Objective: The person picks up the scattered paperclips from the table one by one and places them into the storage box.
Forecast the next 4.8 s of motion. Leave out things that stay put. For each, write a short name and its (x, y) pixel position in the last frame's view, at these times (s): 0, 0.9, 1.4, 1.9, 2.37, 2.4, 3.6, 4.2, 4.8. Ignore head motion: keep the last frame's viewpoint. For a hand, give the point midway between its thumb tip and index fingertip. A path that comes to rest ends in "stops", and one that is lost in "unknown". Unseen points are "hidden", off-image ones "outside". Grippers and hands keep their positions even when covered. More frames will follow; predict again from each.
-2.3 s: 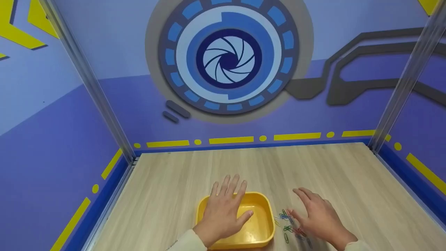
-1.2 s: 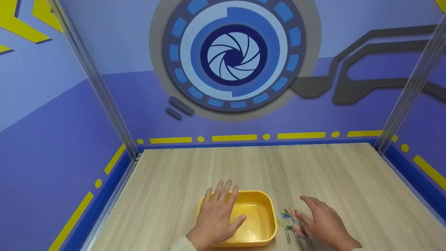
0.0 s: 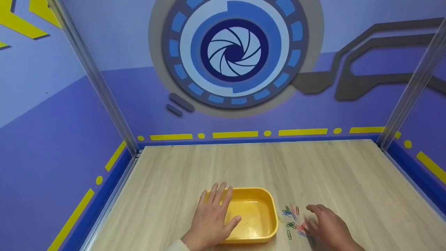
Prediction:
left hand: (240, 203) (231, 205) (225, 207) (221, 210) (218, 213) (218, 213) (214, 218) (211, 221) (211, 221)
right hand: (309, 217) (311, 219) (312, 221) (313, 221) (312, 224) stops

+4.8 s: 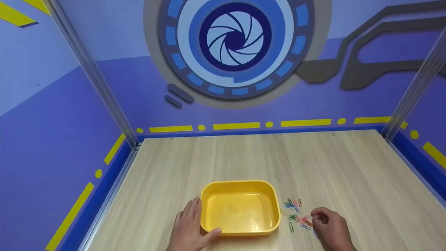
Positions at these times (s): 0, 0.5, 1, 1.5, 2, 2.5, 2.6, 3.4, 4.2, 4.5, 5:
white paperclip: (308, 216) (309, 217) (309, 217) (309, 217) (311, 219) (313, 219) (314, 220) (313, 216) (296, 206) (292, 204) (285, 204)
right hand: (314, 219) (314, 221) (314, 221) (315, 221) (317, 221) (319, 222) (318, 222) (317, 219) (299, 207) (297, 207) (289, 209)

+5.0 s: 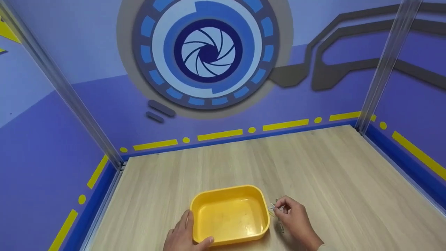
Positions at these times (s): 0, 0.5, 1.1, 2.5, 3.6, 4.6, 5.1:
white paperclip: (272, 205) (264, 204) (253, 208) (247, 227) stops
right hand: (277, 210) (269, 207) (258, 211) (254, 215) (284, 209) (300, 221) (301, 223)

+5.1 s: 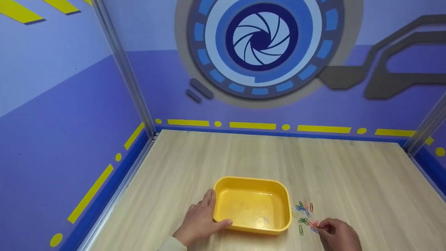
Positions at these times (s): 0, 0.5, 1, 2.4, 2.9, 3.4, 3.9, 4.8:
dark red paperclip: (318, 227) (317, 224) (316, 221) (314, 214) (312, 211) (309, 210) (304, 208) (283, 205)

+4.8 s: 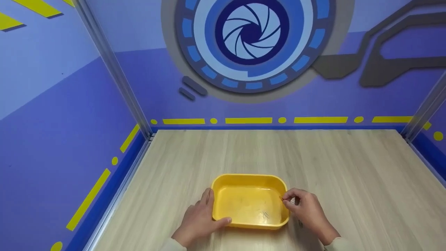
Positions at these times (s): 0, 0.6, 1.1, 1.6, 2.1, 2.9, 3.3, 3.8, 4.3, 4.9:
dark red paperclip: (282, 199) (272, 213) stops
right hand: (286, 202) (284, 204) (294, 200) (303, 203) (314, 210) (318, 218) (317, 221) stops

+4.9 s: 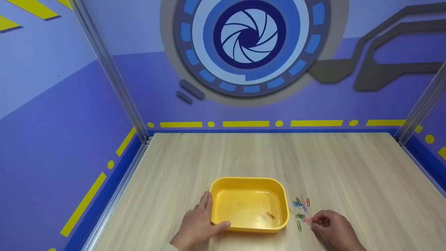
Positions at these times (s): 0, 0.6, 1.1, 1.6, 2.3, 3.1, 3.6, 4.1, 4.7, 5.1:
pink paperclip: (311, 220) (312, 219) (312, 218) (311, 217) (307, 214) (297, 208) (292, 206) (286, 206) (280, 206) (278, 206)
right hand: (314, 226) (317, 227) (317, 224) (317, 221) (312, 216) (303, 211) (297, 210) (291, 208) (286, 209) (284, 208)

